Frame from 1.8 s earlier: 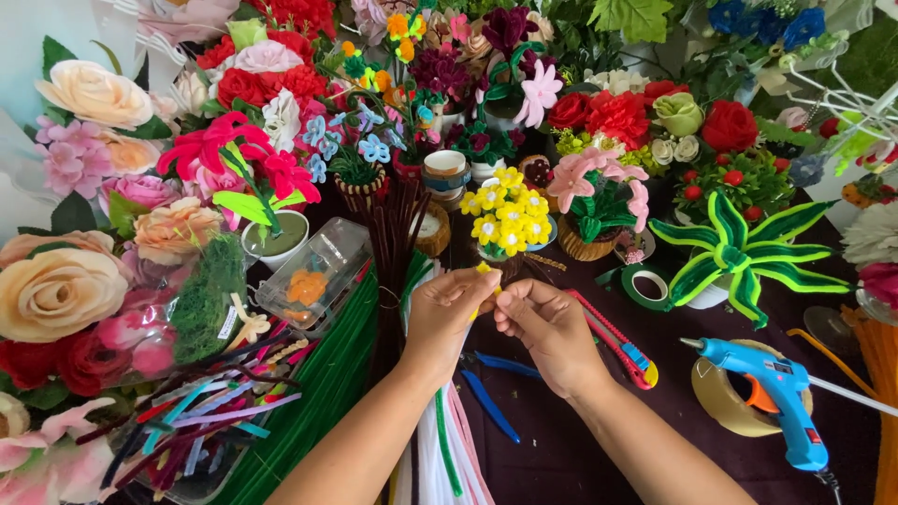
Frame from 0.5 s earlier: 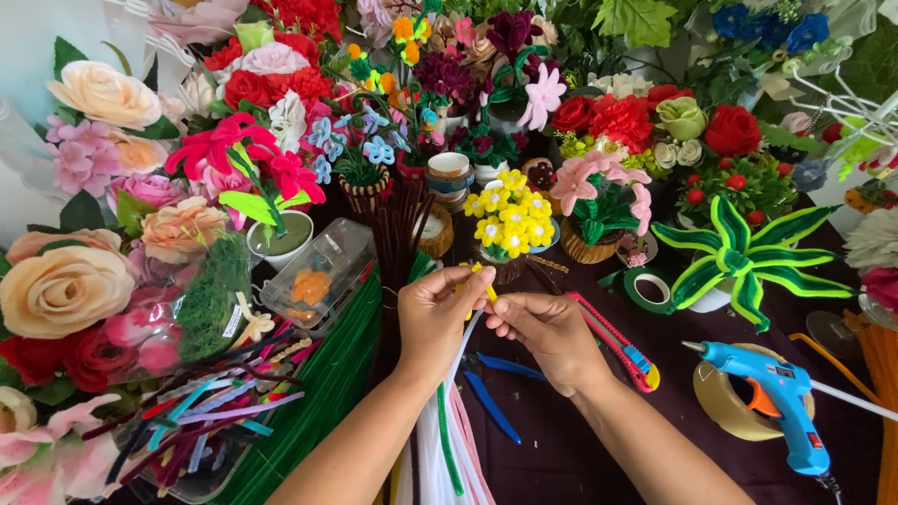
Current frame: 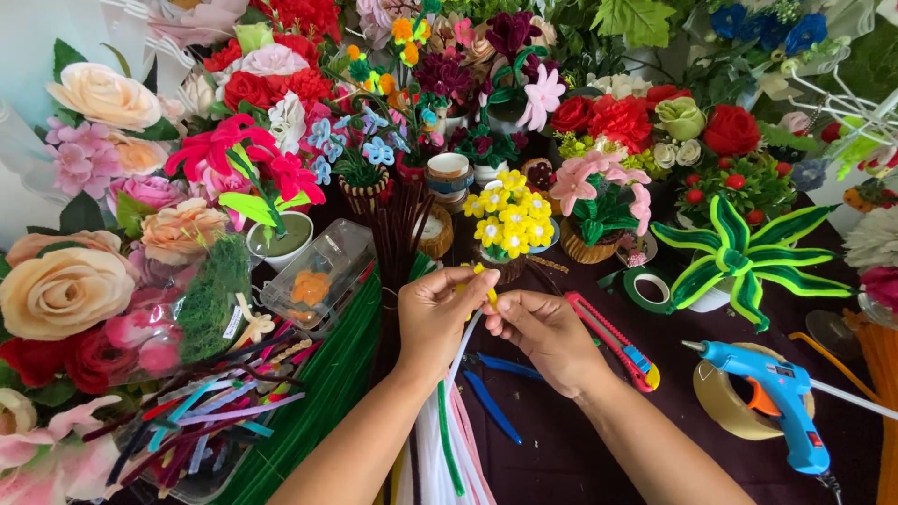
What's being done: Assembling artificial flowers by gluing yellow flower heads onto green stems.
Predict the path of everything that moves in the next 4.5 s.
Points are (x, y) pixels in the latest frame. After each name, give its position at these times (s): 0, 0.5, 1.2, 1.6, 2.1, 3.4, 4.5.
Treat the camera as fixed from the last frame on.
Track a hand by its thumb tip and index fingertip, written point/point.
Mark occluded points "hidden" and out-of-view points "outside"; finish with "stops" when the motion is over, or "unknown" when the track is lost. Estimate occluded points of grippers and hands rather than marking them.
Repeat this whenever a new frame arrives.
green pipe cleaner stem: (445, 428) (445, 428) (442, 397) (680, 271) (705, 362) (472, 233) (463, 234)
short yellow pipe cleaner piece: (485, 282) (490, 284) (426, 258) (445, 270) (539, 391) stops
short yellow pipe cleaner piece: (485, 282) (490, 284) (431, 258) (450, 270) (550, 383) stops
short yellow pipe cleaner piece: (485, 282) (490, 284) (425, 263) (448, 277) (582, 391) stops
left hand: (499, 275)/(492, 275) (499, 278)/(489, 277) (422, 241)/(424, 235) (455, 255)/(454, 238) (556, 337)/(567, 345) (478, 269)/(489, 243) (481, 271)/(476, 245)
right hand: (497, 300)/(484, 313) (495, 302)/(492, 302) (449, 392)/(438, 388) (677, 276)/(655, 278) (738, 384)/(727, 376) (500, 311)/(488, 327) (496, 313)/(497, 321)

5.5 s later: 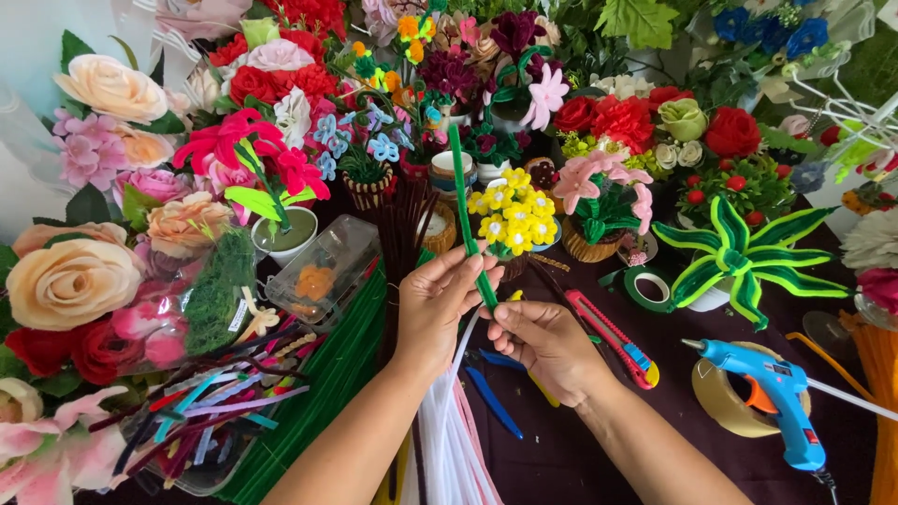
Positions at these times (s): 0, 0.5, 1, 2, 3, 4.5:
green pipe cleaner stem: (467, 231) (491, 263) (511, 329) (508, 320) (506, 352) (481, 285)
left hand: (481, 262)/(480, 241) (500, 272)/(505, 259) (529, 307)/(534, 297) (517, 290)/(520, 280) (533, 324)/(540, 314) (465, 252)/(468, 240)
right hand: (495, 310)/(485, 318) (528, 286)/(525, 267) (546, 279)/(547, 282) (519, 299)/(523, 280) (540, 310)/(530, 304) (498, 306)/(502, 346)

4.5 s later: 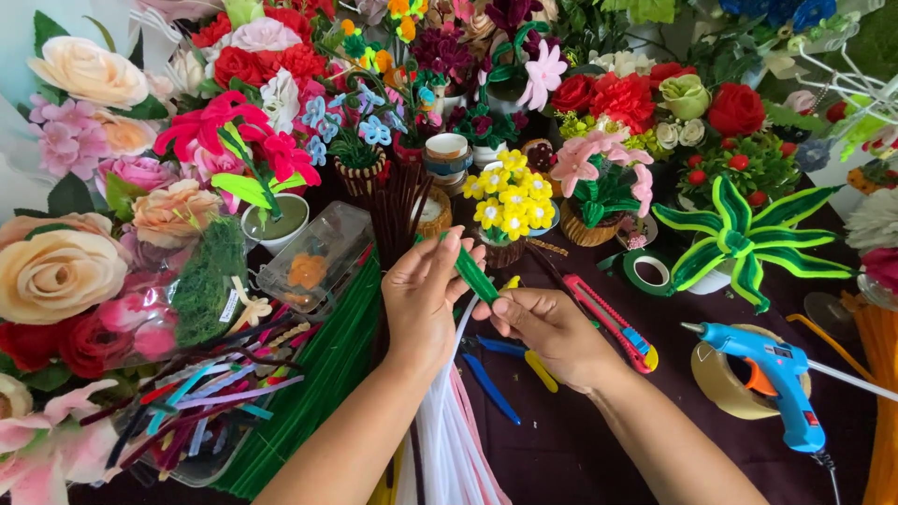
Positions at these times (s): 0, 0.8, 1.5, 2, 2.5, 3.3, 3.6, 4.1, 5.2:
green pipe cleaner stem: (473, 274) (464, 250) (482, 234) (500, 246) (508, 260) (437, 234) (448, 242) (469, 252) (464, 251)
blue-handled cutting pliers: (487, 362) (478, 366) (537, 307) (542, 306) (541, 305) (515, 312) (504, 312) (507, 321) (492, 339)
left hand: (456, 240)/(459, 227) (463, 247)/(473, 233) (473, 249)/(491, 240) (488, 255)/(507, 256) (496, 265)/(510, 263) (439, 231)/(449, 218) (450, 231)/(458, 218) (478, 248)/(479, 234) (471, 242)/(473, 229)
right hand: (491, 295)/(496, 335) (484, 398)/(483, 346) (554, 307)/(499, 299) (560, 300)/(504, 301) (557, 299)/(505, 304) (507, 319)/(502, 284) (498, 325)/(493, 286) (494, 327)/(496, 285) (480, 356)/(482, 307)

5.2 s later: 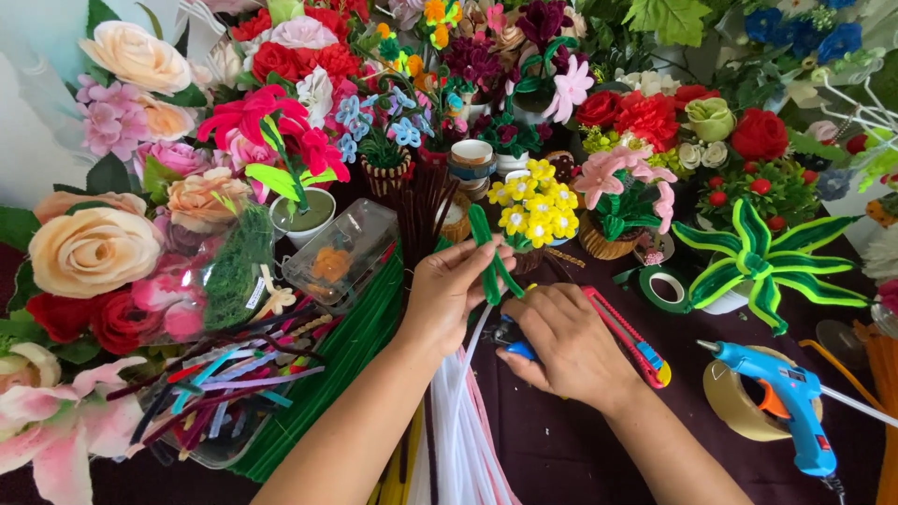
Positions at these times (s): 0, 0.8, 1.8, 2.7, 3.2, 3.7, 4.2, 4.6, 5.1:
green pipe cleaner stem: (490, 254) (496, 256) (510, 258) (543, 294) (568, 295) (624, 244) (593, 286) (559, 279) (547, 289)
blue-handled cutting pliers: (514, 342) (517, 370) stops
short yellow pipe cleaner piece: (552, 381) (552, 381) (552, 381) (552, 381) (552, 381) (553, 385) (555, 315) (523, 284) (536, 285)
left hand: (498, 246)/(498, 233) (501, 252)/(499, 240) (517, 266)/(525, 256) (534, 305)/(544, 305) (563, 317)/(561, 309) (560, 385)/(560, 376) (557, 328)/(557, 312) (528, 283)/(521, 272) (532, 288)/(532, 273)
right hand: (503, 358)/(505, 310) (530, 291)/(521, 276) (535, 290)/(528, 278) (552, 289)/(550, 289) (593, 261)/(585, 265) (628, 249)/(614, 246) (596, 277)/(583, 251) (561, 285)/(559, 275) (549, 291)/(545, 298)

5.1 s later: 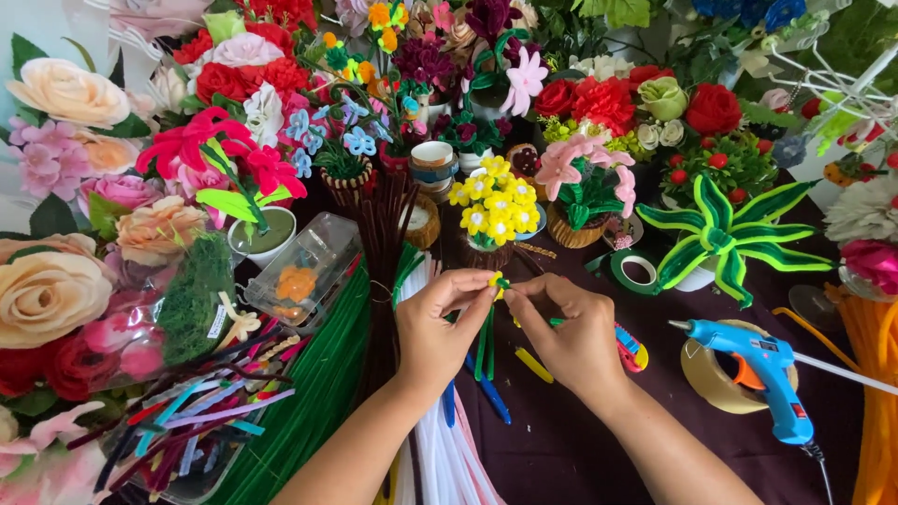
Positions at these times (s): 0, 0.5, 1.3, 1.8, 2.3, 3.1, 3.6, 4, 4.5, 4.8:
green pipe cleaner stem: (508, 286) (528, 258) (536, 258) (507, 276) (508, 274) (569, 237) (530, 257) (493, 281) (493, 291) (491, 295)
short yellow pipe cleaner piece: (497, 283) (526, 274) (538, 277) (511, 284) (516, 283) (563, 256) (529, 276) (495, 292) (484, 305) (482, 309)
short yellow pipe cleaner piece: (535, 365) (535, 365) (510, 290) (495, 272) (518, 303) (571, 262) (533, 280) (497, 295) (488, 307) (486, 312)
short yellow pipe cleaner piece: (581, 370) (581, 370) (581, 370) (581, 370) (581, 370) (587, 378) (493, 277) (466, 271) stops
left hand: (492, 287)/(490, 272) (514, 303)/(501, 277) (512, 306)/(508, 292) (496, 287)/(494, 277) (510, 295)/(510, 282) (581, 375)/(572, 365) (489, 283)/(487, 266) (467, 275)/(460, 242) (477, 271)/(479, 245) (472, 279)/(473, 244)
right hand: (510, 288)/(507, 295) (536, 268)/(533, 257) (539, 269)/(538, 253) (509, 286)/(509, 265) (514, 280)/(509, 268) (578, 247)/(571, 232) (538, 270)/(534, 257) (503, 294)/(498, 278) (494, 300)/(484, 289) (489, 305)/(481, 294)

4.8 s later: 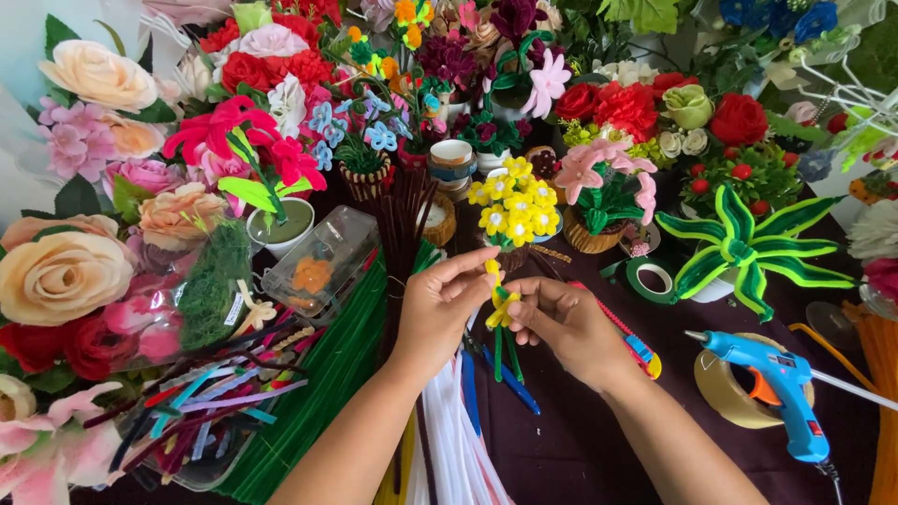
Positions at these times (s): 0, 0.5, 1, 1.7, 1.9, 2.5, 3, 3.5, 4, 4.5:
green pipe cleaner stem: (511, 297) (529, 331) (532, 331) (517, 293) (511, 287) (533, 328) (527, 326) (529, 325) (532, 315) (531, 310)
short yellow pipe cleaner piece: (501, 311) (499, 318) (500, 319) (515, 290) (518, 290) (507, 319) (499, 319) (500, 320) (500, 313) (512, 307)
short yellow pipe cleaner piece: (505, 314) (501, 321) (503, 322) (518, 292) (521, 291) (507, 322) (502, 322) (503, 323) (503, 316) (512, 309)
short yellow pipe cleaner piece: (495, 278) (494, 281) (493, 281) (511, 285) (518, 288) (518, 304) (500, 317) (502, 318) (501, 311) (514, 307)
left hand: (494, 281)/(496, 245) (491, 293)/(494, 252) (489, 293)/(481, 236) (498, 297)/(496, 247) (506, 304)/(504, 251) (508, 301)/(520, 306) (509, 320)/(519, 322) (512, 320)/(519, 318) (502, 310)/(513, 309) (514, 313)/(519, 311)
right hand: (509, 308)/(500, 296) (504, 313)/(493, 308) (510, 315)/(499, 307) (515, 307)/(512, 270) (517, 303)/(515, 265) (511, 319)/(510, 271) (514, 339)/(503, 306) (525, 328)/(520, 316) (520, 316)/(520, 307) (521, 314)/(523, 310)

